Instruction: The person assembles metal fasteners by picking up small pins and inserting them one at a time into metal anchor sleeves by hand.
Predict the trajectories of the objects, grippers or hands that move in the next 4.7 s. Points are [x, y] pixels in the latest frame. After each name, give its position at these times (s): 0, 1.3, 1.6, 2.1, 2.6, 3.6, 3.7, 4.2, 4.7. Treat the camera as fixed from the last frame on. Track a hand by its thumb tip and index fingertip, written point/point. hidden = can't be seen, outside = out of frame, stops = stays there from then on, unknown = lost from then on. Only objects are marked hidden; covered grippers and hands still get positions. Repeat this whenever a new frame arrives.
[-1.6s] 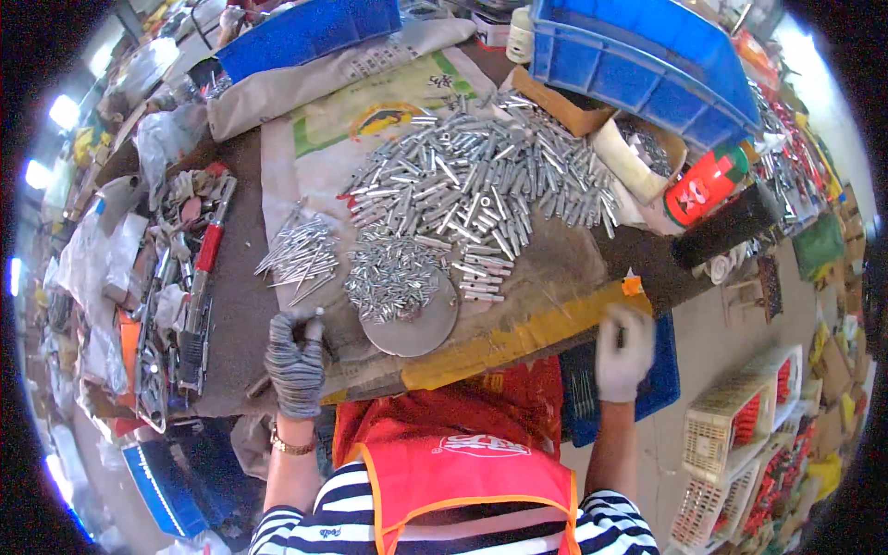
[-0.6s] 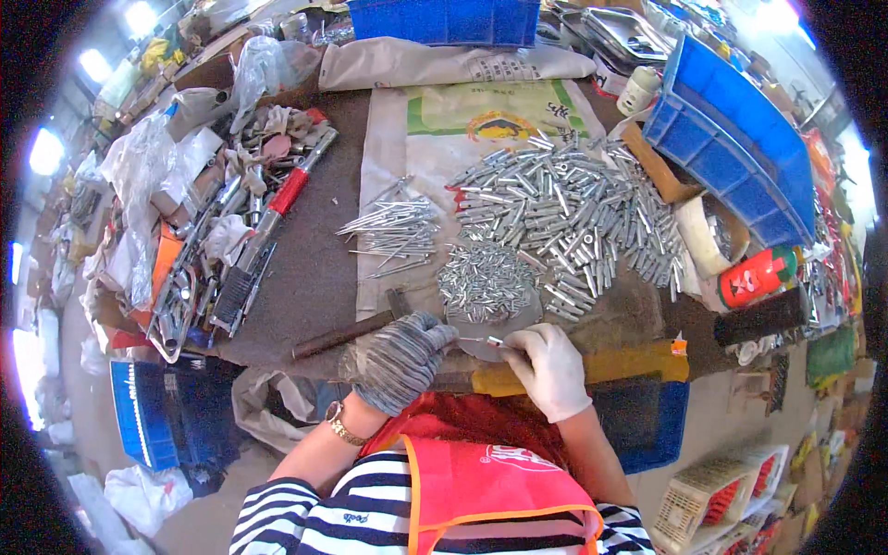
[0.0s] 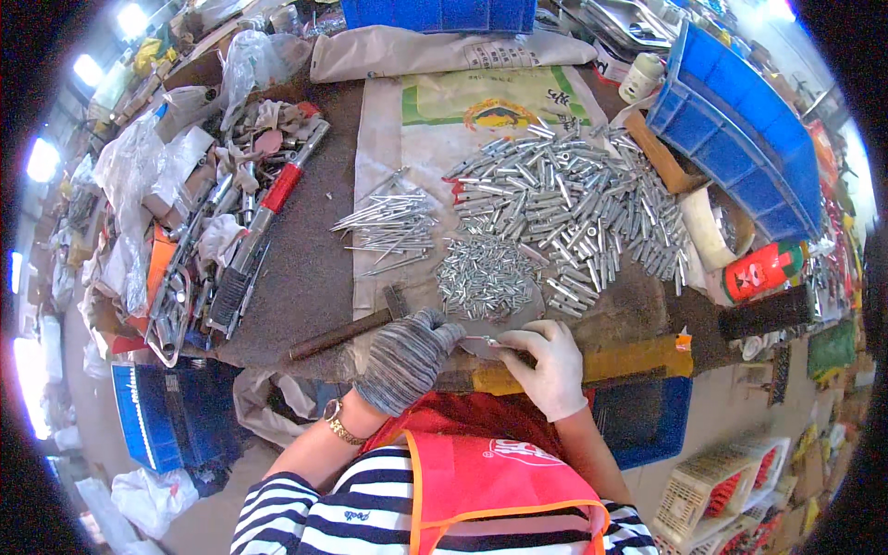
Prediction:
small hammer with dark handle: [352, 329] [352, 329] [352, 329] [352, 329] [352, 329] [352, 329] [359, 338] [411, 341] [456, 363]
small metal pin: hidden hidden [473, 313] [482, 333] [489, 340] hidden hidden hidden hidden
left hand: [448, 346]/[456, 333] [465, 329]/[469, 314] [468, 319]/[468, 309] [469, 336]/[475, 325] [475, 346]/[477, 332] [421, 342]/[424, 305] [390, 337]/[385, 301] [400, 350]/[397, 323] [436, 366]/[465, 331]

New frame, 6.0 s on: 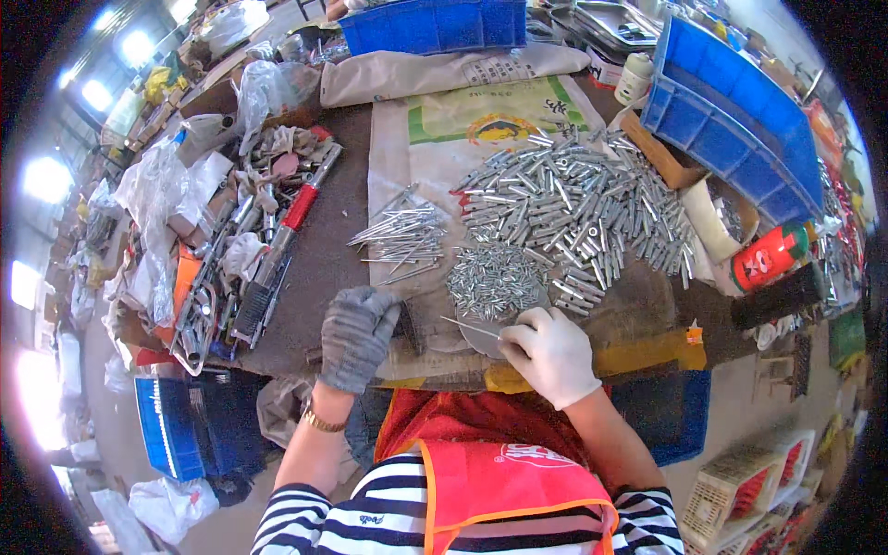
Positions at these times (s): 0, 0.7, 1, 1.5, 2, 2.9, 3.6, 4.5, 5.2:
thin metal rod: [469, 326] [696, 348] [672, 398] hidden hidden hidden hidden hidden hidden
metal anchor sleeve: [505, 339] [689, 377] [662, 423] hidden hidden hidden hidden hidden hidden
thin metal rod: hidden hidden [374, 300] [378, 299] [411, 303] [460, 342] [486, 339] stops
metal anchor sleeve: hidden hidden hidden hidden hidden [575, 299] [522, 341] [521, 349] [518, 349]
left hand: [392, 315]/[394, 301] [394, 267]/[386, 255] [376, 314]/[373, 304] [381, 315]/[378, 306] [408, 318]/[403, 310] [445, 349]/[445, 336] [463, 351]/[468, 336] [466, 352]/[473, 340] [470, 335]/[467, 323]
right hand: [506, 348]/[510, 340] [682, 380]/[695, 372] [661, 420]/[670, 421] [624, 439]/[625, 438] [690, 410]/[699, 404] [580, 300]/[583, 291] [526, 355]/[531, 338] [520, 358]/[522, 343] [514, 357]/[519, 346]

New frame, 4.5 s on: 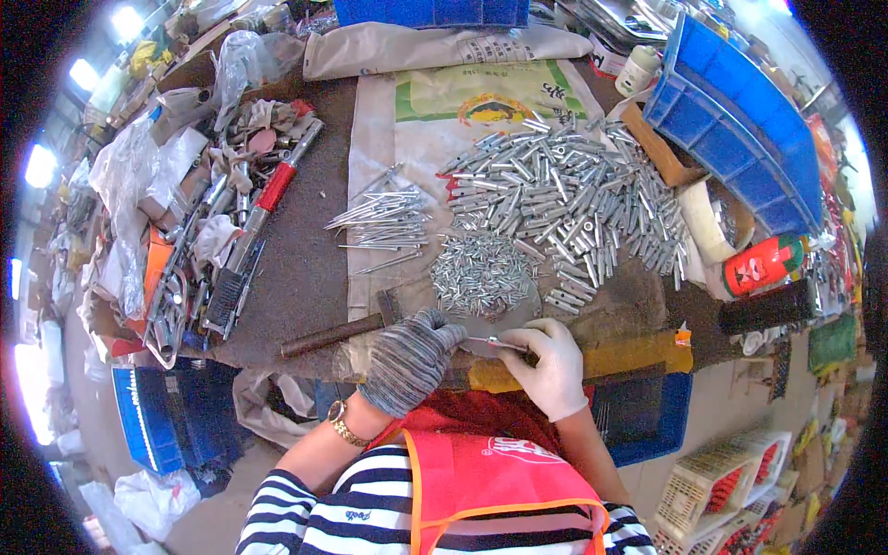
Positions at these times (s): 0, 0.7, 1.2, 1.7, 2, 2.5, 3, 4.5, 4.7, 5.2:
small hammer with dark handle: [343, 330] [343, 330] [343, 330] [343, 330] [343, 330] [343, 330] [343, 330] [343, 330] [338, 334] [406, 358]
left hand: [449, 346]/[457, 334] [454, 329]/[451, 316] [455, 326]/[456, 317] [475, 344]/[488, 329] [479, 346]/[487, 328] [486, 348]/[495, 330] [486, 345]/[494, 327] [469, 341]/[470, 304] [370, 327]/[357, 290] [403, 359]/[415, 333]

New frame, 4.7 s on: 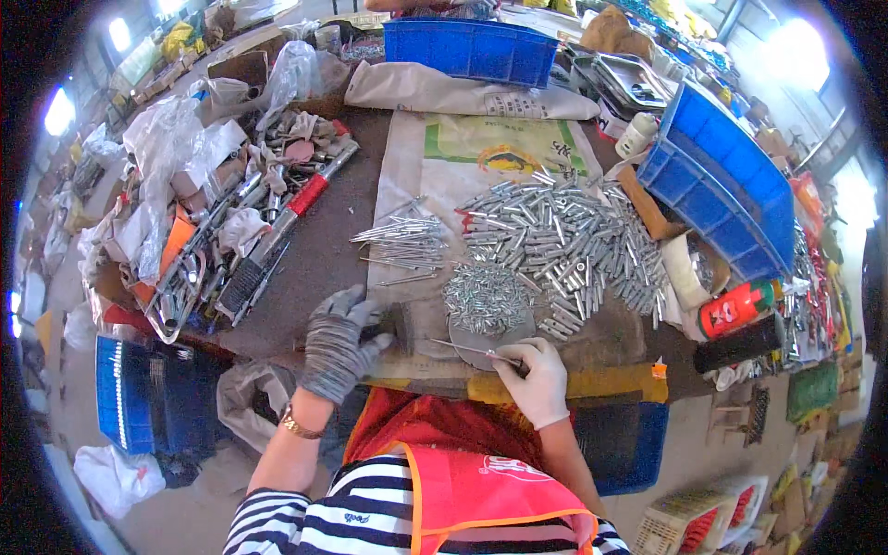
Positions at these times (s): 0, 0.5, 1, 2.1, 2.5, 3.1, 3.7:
small hammer with dark handle: [355, 333] [417, 357] [442, 366] [368, 328] hidden hidden [353, 329]
thin metal rod: [459, 347] [471, 351] [456, 337] [458, 342] [469, 340] [684, 360] hidden
metal anchor sleeve: [504, 358] [503, 358] [502, 357] [494, 353] [504, 351] [669, 388] hidden
left hand: [379, 336]/[374, 299] [411, 364]/[424, 341] [439, 382]/[468, 353] [366, 338]/[387, 320] [424, 254]/[428, 238] [396, 315]/[402, 298] [370, 324]/[368, 316]
right hand: [498, 365]/[503, 355] [495, 364]/[501, 349] [495, 362]/[502, 340] [495, 360]/[494, 350] [494, 358]/[503, 342] [663, 386]/[675, 378] [589, 470]/[593, 472]

